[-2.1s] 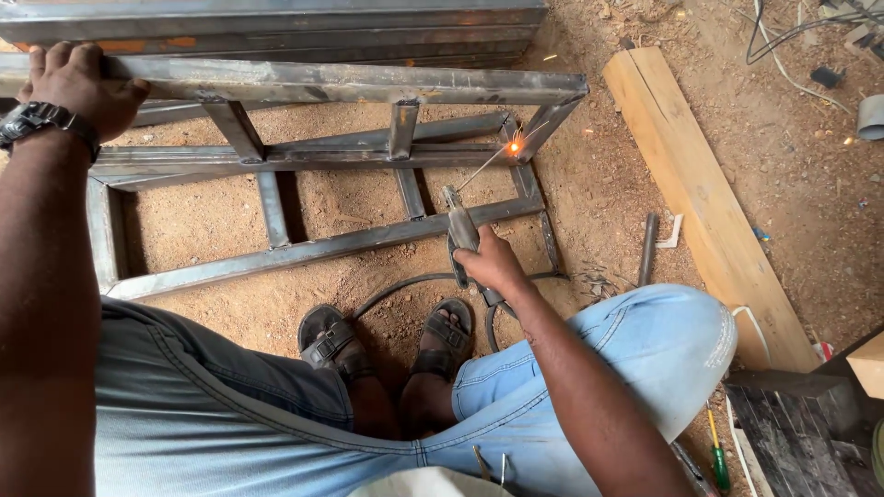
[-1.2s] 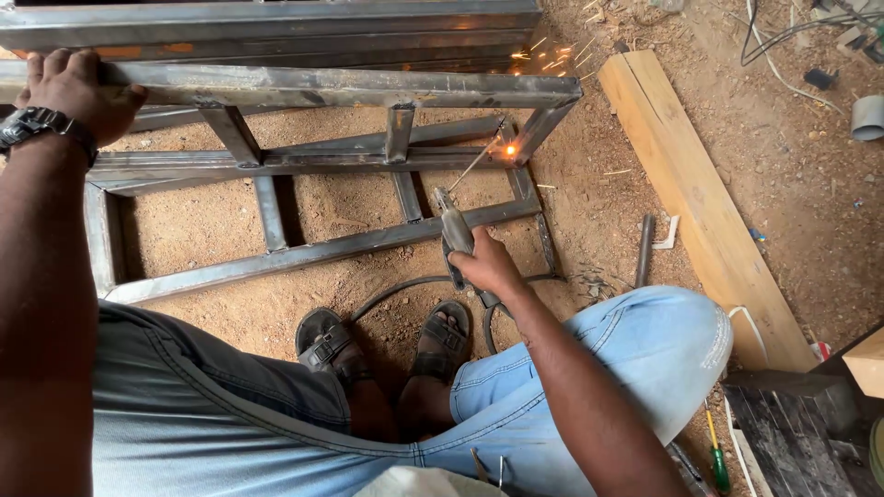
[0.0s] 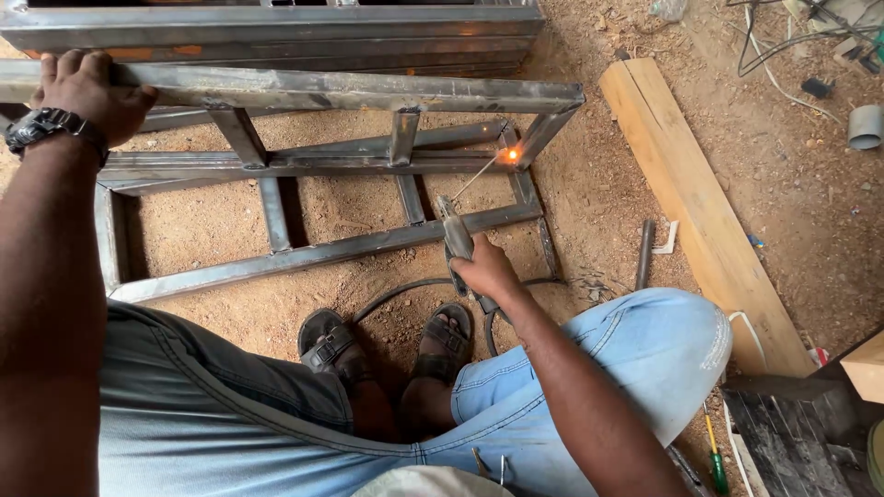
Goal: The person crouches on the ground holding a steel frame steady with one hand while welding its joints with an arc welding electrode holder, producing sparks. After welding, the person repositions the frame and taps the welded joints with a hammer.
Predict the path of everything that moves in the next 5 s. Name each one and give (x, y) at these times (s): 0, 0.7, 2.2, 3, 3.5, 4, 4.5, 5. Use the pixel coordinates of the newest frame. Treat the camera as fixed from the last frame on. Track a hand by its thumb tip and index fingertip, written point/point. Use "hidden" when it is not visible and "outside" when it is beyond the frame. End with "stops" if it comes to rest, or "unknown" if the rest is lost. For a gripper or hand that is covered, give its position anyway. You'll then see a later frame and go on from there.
left hand: (153, 94)/(104, 56) (148, 96)/(101, 55) (150, 92)/(102, 55) (149, 90)/(100, 52) (148, 94)/(99, 53) (147, 90)/(98, 52) (154, 98)/(94, 45) (159, 100)/(96, 27)

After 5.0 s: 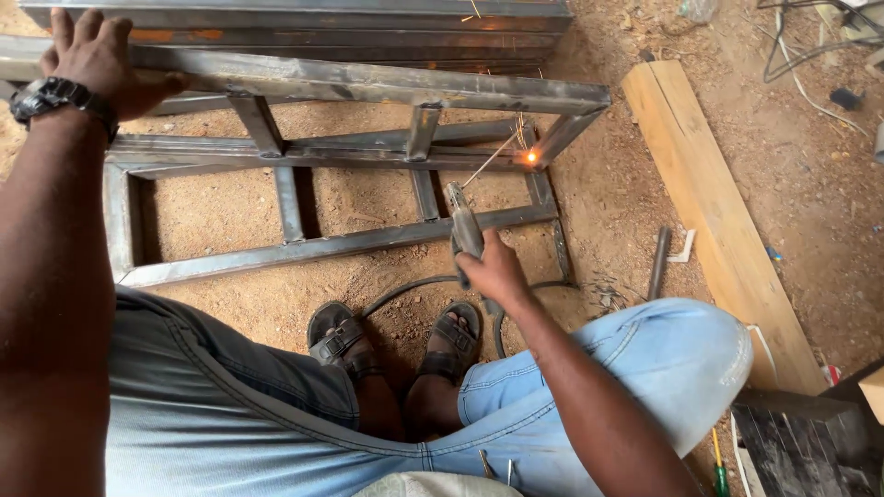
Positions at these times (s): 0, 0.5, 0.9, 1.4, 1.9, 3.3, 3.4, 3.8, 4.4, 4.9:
welding electrode holder with rod: (467, 231) (405, 304) (342, 261) (158, 238) (133, 242) (110, 237) (109, 233) (92, 238) stops
right hand: (459, 256)/(476, 240) (418, 342)/(421, 297) (354, 289)/(346, 236) (130, 290)/(171, 216) (114, 308)/(149, 218) (83, 301)/(129, 213) (83, 299)/(126, 211) (72, 308)/(110, 211) stops

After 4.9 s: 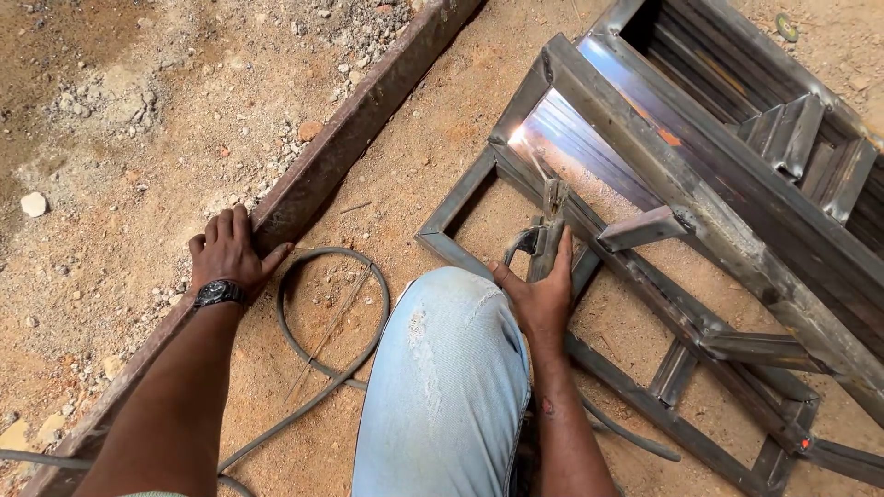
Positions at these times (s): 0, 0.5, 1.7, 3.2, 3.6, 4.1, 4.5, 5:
right hand: (489, 265)/(571, 227) (492, 266)/(571, 229) (492, 269)/(571, 231) (503, 253)/(571, 226) stops

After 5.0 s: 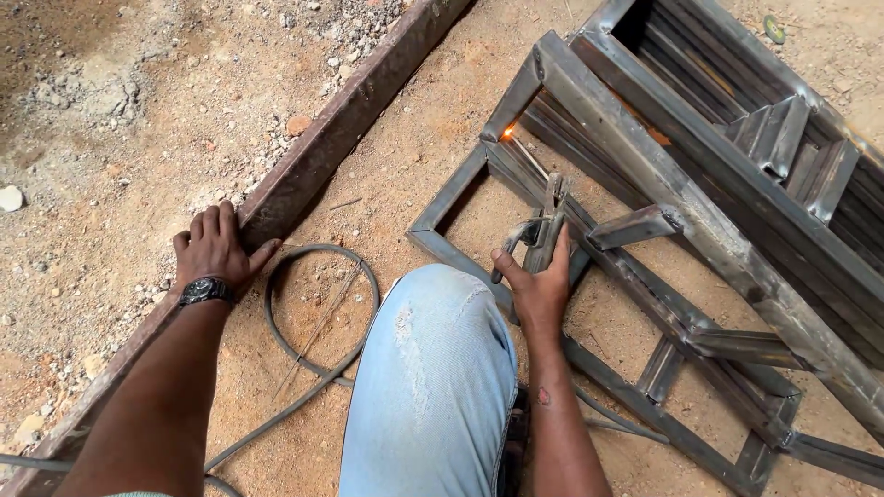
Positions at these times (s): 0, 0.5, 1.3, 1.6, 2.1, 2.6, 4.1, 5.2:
right hand: (492, 254)/(563, 221) (497, 252)/(568, 226) (489, 259)/(559, 227) (497, 256)/(564, 222) (487, 259)/(560, 225) (491, 256)/(562, 223) (507, 255)/(551, 222) (510, 249)/(563, 220)

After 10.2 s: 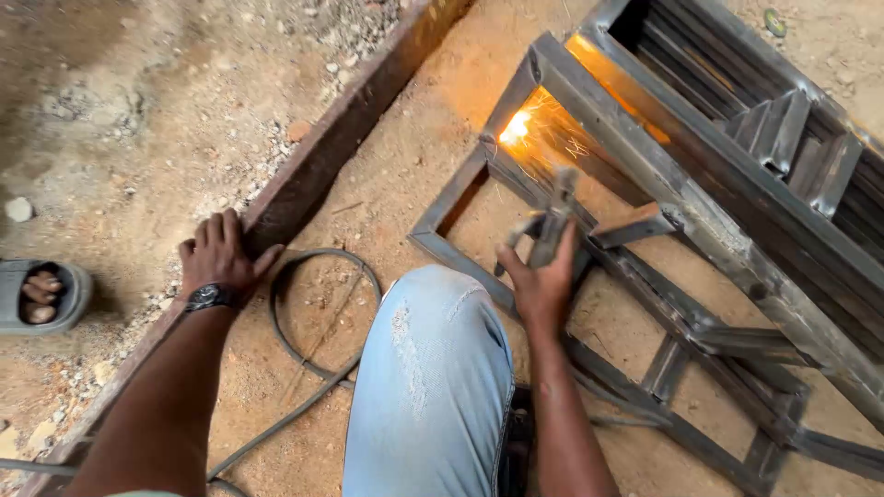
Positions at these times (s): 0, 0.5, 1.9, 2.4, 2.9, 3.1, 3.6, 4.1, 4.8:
welding electrode holder with rod: (551, 224) (741, 491) (629, 152) (584, 129) (574, 124) (568, 121) (566, 120) (578, 111) (563, 117)
left hand: (282, 247)/(228, 210) (286, 241)/(239, 205) (259, 270)/(221, 240) stops
right hand: (496, 250)/(567, 220) outside/(737, 492) (573, 235)/(679, 125) (539, 210)/(613, 107) (531, 203)/(605, 97) (525, 201)/(597, 99) (526, 200)/(594, 92) (532, 197)/(610, 89) (525, 199)/(594, 93)

